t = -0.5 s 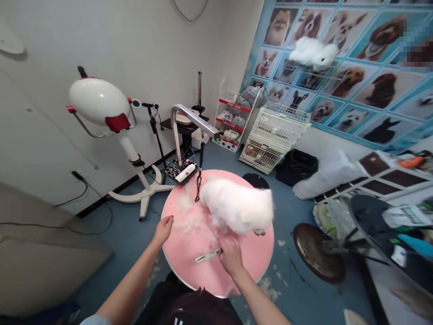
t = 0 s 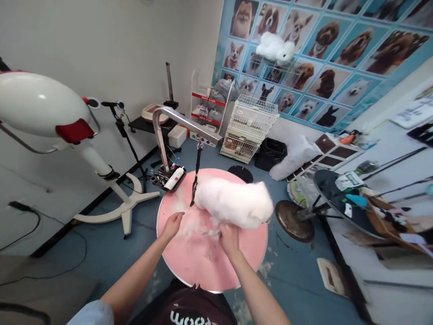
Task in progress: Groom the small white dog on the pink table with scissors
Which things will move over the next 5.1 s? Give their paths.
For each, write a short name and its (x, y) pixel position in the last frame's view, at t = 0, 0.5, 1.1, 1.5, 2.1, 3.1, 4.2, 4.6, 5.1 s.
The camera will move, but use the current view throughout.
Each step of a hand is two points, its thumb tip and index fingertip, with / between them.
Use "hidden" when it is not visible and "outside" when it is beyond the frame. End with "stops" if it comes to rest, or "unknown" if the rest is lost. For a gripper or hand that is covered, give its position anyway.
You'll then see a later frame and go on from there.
silver grooming scissors: (214, 234) (255, 273) (212, 233) (213, 219) (191, 243) (226, 228) (232, 226) (231, 225) (237, 221)
long purple comb: hidden hidden (208, 226) (211, 211) (184, 233) stops
right hand: (221, 237)/(217, 235) (256, 281)/(250, 276) (210, 219)/(208, 222) (213, 202)/(209, 205) (193, 231)/(188, 234) (220, 236)/(222, 234) (224, 229)/(228, 230) (222, 228)/(228, 227) (222, 219)/(230, 222)

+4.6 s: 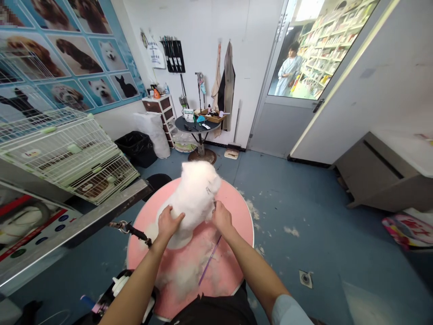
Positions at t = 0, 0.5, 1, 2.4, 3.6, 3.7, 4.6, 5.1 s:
silver grooming scissors: (214, 203) (212, 197) (207, 205) (211, 194) (208, 209) (208, 209) (209, 207) (210, 206)
left hand: (182, 213)/(172, 207) (181, 211)/(171, 206) (182, 213)/(173, 207) (181, 215)/(171, 209) (179, 217)/(169, 212) (179, 218)/(168, 212) (178, 219)/(168, 214) (178, 219)/(168, 215)
right hand: (216, 212)/(215, 206) (209, 211)/(212, 203) (205, 216)/(208, 209) (205, 205)/(209, 198) (200, 222)/(202, 217) (201, 221)/(203, 216) unknown

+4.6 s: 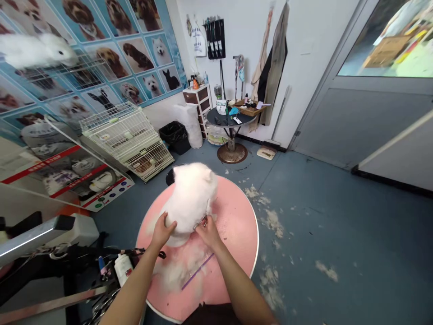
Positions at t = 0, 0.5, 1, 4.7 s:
small white dog: (189, 202) (189, 203) (191, 203) (172, 211)

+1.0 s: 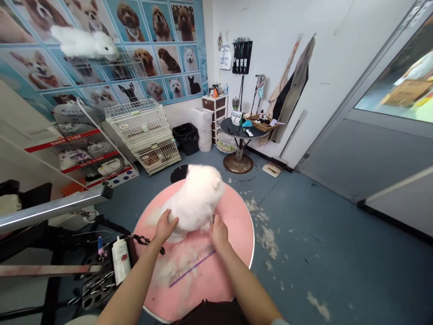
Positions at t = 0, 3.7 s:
small white dog: (193, 202) (175, 206)
right hand: (213, 224)/(212, 220) (187, 196)/(190, 196)

